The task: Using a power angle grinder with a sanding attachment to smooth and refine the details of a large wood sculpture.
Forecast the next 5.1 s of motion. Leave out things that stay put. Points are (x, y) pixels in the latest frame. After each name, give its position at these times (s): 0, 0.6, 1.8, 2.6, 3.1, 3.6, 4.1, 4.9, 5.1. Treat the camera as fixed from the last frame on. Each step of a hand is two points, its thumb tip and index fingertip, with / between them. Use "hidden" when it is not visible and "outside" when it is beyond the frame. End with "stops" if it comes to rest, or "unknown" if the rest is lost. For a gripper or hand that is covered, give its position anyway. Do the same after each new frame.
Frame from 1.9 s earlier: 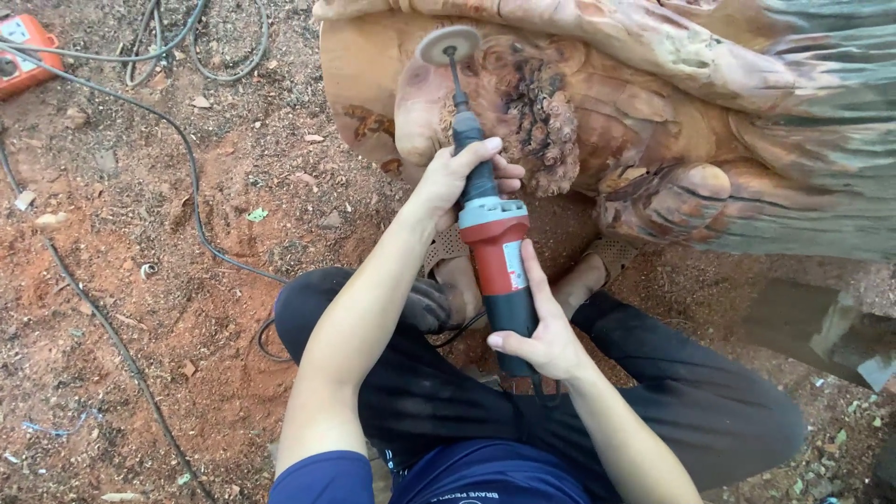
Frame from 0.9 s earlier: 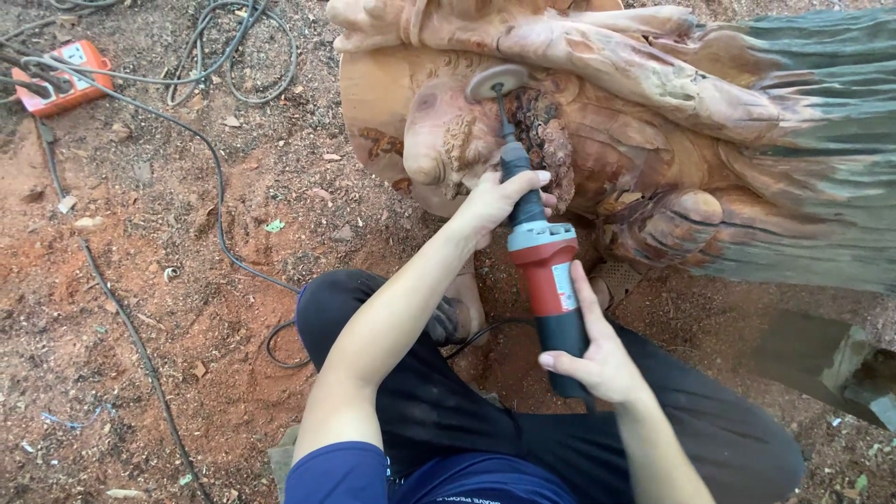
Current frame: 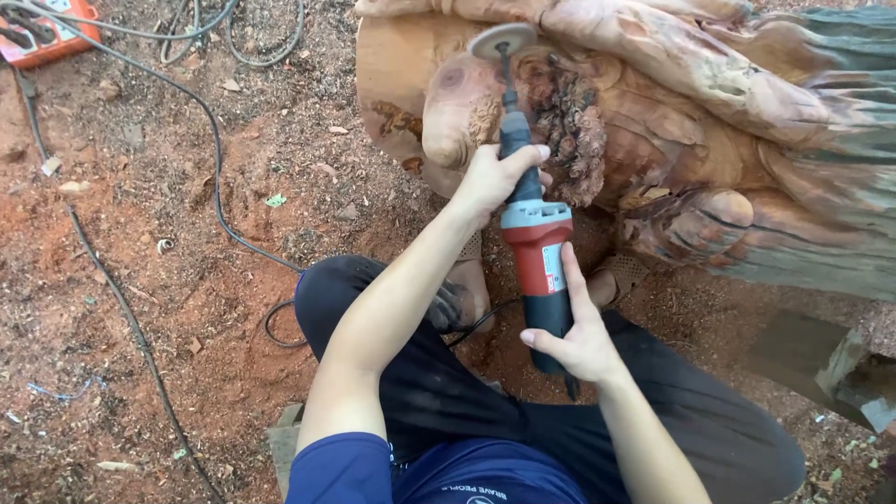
red and black grinder with sanding disc: (536, 228) (513, 235) (622, 270) (610, 271) (602, 266) (641, 291) (662, 289) (675, 306) (677, 305)
left hand: (551, 152)/(543, 167) (524, 159)/(520, 168) (651, 203)/(626, 204) (652, 213)/(627, 227) (629, 214)/(610, 225) (674, 236)/(653, 234) (693, 221)/(666, 223) (713, 242)/(684, 246) (714, 242)/(688, 245)
right hand: (520, 333)/(567, 242) (510, 340)/(549, 241) (598, 325)/(669, 248) (576, 307)/(664, 254) (573, 309)/(644, 245) (608, 336)/(684, 269) (636, 341)/(704, 266) (649, 353)/(718, 285) (648, 353)/(722, 285)

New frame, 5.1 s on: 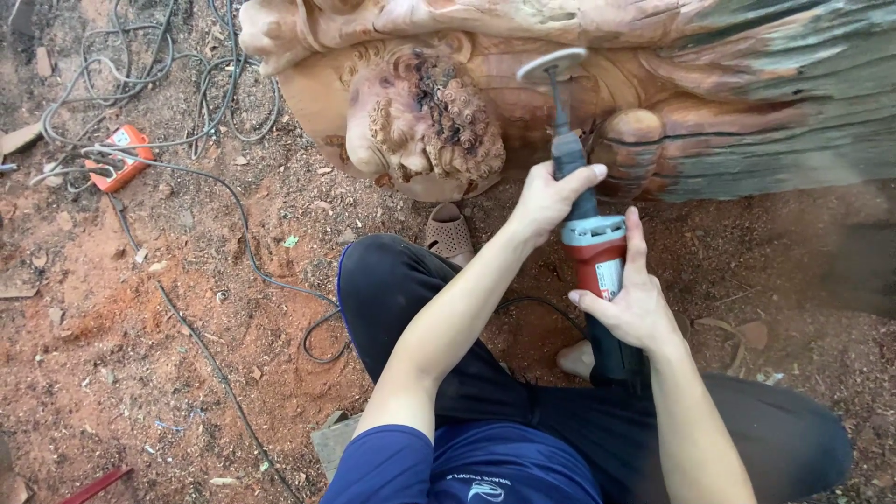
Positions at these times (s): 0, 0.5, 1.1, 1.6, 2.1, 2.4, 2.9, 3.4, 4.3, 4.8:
red and black grinder with sanding disc: (595, 242) (592, 247) (549, 235) (550, 235) (566, 244) (580, 261) (615, 264) (614, 274) (777, 209) (833, 184)
left hand: (612, 168)/(596, 180) (601, 179)/(589, 186) (569, 171)/(554, 178) (569, 171)/(549, 176) (572, 179)/(558, 187) (594, 199)/(588, 207) (627, 196)/(619, 208) (627, 191)/(627, 203) (757, 113)/(763, 122) (774, 111)/(782, 121)
right hand: (571, 297)/(636, 210) (573, 302)/(630, 215) (516, 278)/(590, 211) (521, 280)/(592, 207) (547, 295)/(600, 214) (557, 312)/(617, 232) (594, 325)/(649, 230) (587, 332)/(657, 231) (768, 288)/(835, 148) (861, 269)/(865, 125)

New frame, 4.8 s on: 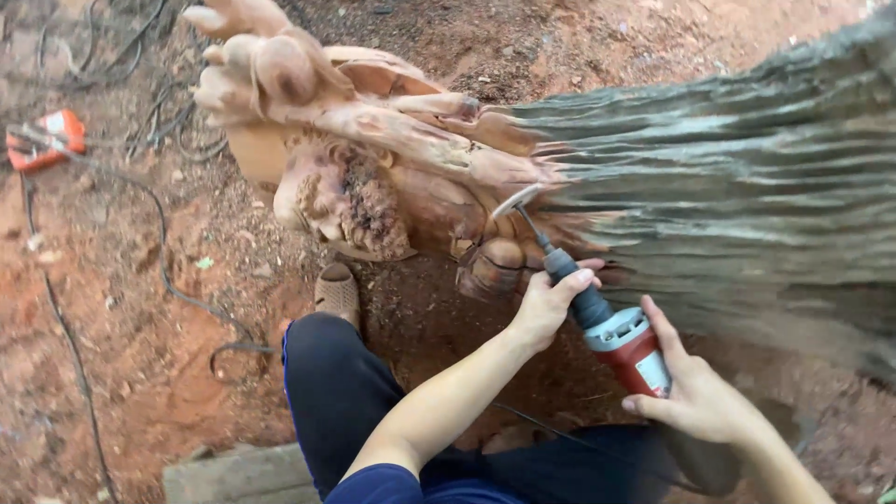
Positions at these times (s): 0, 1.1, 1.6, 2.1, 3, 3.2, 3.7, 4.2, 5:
red and black grinder with sanding disc: (620, 336) (591, 355) (591, 365) (585, 358) (569, 379) (567, 375) (564, 375) (555, 372) (530, 363)
left hand: (589, 273)/(597, 280) (586, 288)/(583, 287) (599, 299)/(579, 284) (584, 291)/(576, 283) (583, 314)/(573, 309) (572, 310)/(570, 285) (578, 310)/(570, 304) (565, 304)/(559, 295) (552, 301)/(544, 306)
right hand: (629, 405)/(648, 297) (584, 409)/(624, 320) (577, 417)/(626, 334) (577, 414)/(619, 329) (547, 433)/(603, 345) (552, 429)/(602, 348) (539, 428)/(598, 342) (529, 423)/(592, 338) (502, 406)/(567, 332)

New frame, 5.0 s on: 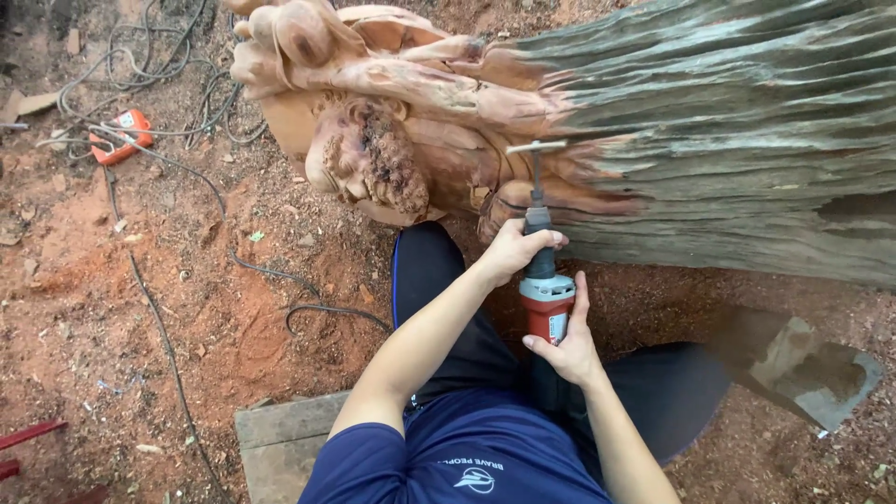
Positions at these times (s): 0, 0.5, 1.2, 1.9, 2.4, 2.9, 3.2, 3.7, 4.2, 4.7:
red and black grinder with sanding disc: (547, 297) (547, 297) (543, 303) (554, 311) (587, 331) (609, 336) (610, 333) (604, 324) (600, 325) (596, 325)
left hand: (567, 234)/(560, 242) (567, 236)/(562, 245) (562, 246)/(559, 245) (572, 253)/(566, 257) (606, 269)/(596, 246) (627, 273)/(613, 275) (629, 269)/(622, 251) (615, 262)/(610, 263) (615, 257)/(616, 237) (608, 259)/(597, 235)
right hand: (520, 337)/(585, 267) (521, 340)/(582, 268) (518, 340)/(580, 277) (532, 353)/(589, 282) (563, 375)/(627, 308) (586, 384)/(650, 312) (587, 380)/(651, 309) (583, 374)/(642, 300) (591, 427)/(631, 347) (584, 421)/(627, 344)

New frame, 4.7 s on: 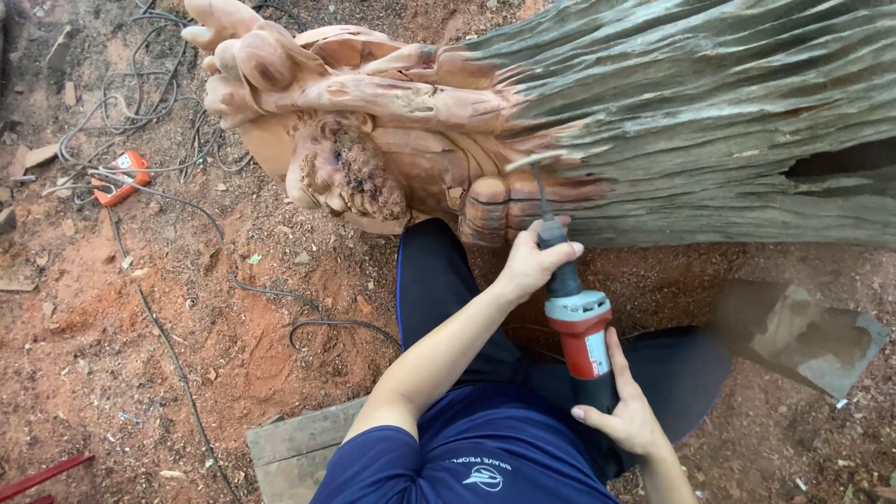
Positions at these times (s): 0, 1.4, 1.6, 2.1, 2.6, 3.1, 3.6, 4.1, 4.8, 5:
red and black grinder with sanding disc: (577, 314) (561, 287) (569, 290) (558, 294) (546, 289) (570, 261) (577, 257) (562, 252) (563, 247) (559, 245)
left hand: (579, 246)/(570, 224) (566, 216)/(555, 217) (579, 219)/(565, 211) (556, 227)/(562, 220) (541, 226)/(551, 223) (550, 193)/(557, 202) (551, 191)/(556, 189) (532, 192)/(535, 198) (541, 180)/(530, 182) (533, 183)/(524, 185)
right hand: (575, 410)/(613, 329) (552, 383)/(596, 304) (558, 387)/(604, 308) (558, 389)/(594, 307) (551, 381)/(583, 301) (585, 355)/(612, 267) (603, 353)/(622, 260) (598, 349)/(605, 254) (583, 343)/(597, 248) (587, 339)/(594, 245)

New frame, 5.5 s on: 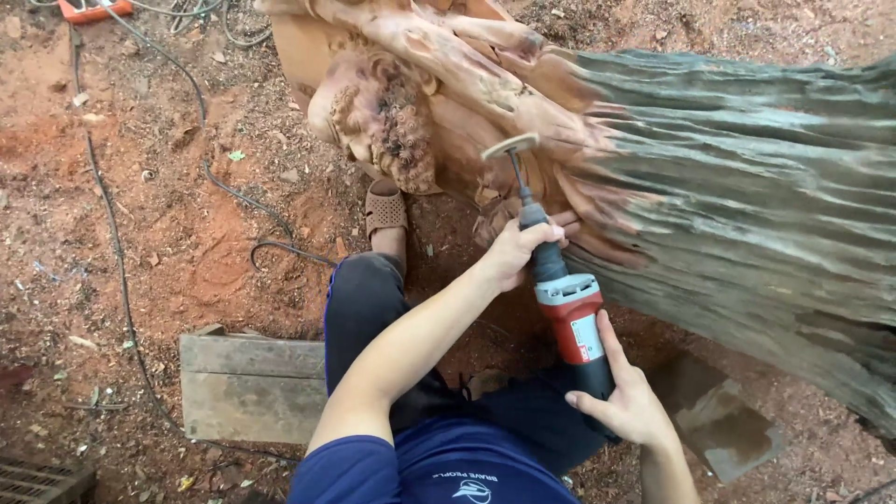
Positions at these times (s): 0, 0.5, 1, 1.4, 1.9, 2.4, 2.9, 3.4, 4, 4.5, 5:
red and black grinder with sanding disc: (568, 298) (567, 302) (565, 303) (563, 304) (544, 273) (548, 277) (548, 278) (540, 260) (540, 266) (527, 268) (525, 251)
left hand: (560, 233)/(557, 234) (573, 232)/(571, 221) (579, 232)/(566, 224) (578, 232)/(566, 230) (567, 208)/(553, 211) (565, 209)/(555, 212) (564, 208)/(558, 214) (565, 194)/(554, 201) (560, 198)/(550, 203) (545, 192)/(535, 195) (561, 181)/(545, 180)
right hand: (570, 396)/(603, 312) (552, 398)/(603, 321) (542, 399)/(601, 326) (540, 399)/(597, 324) (512, 369)/(572, 290) (521, 372)/(578, 299) (521, 372)/(579, 298) (511, 354)/(570, 276) (515, 364)/(567, 285) (510, 366)/(557, 287) (487, 348)/(553, 277)

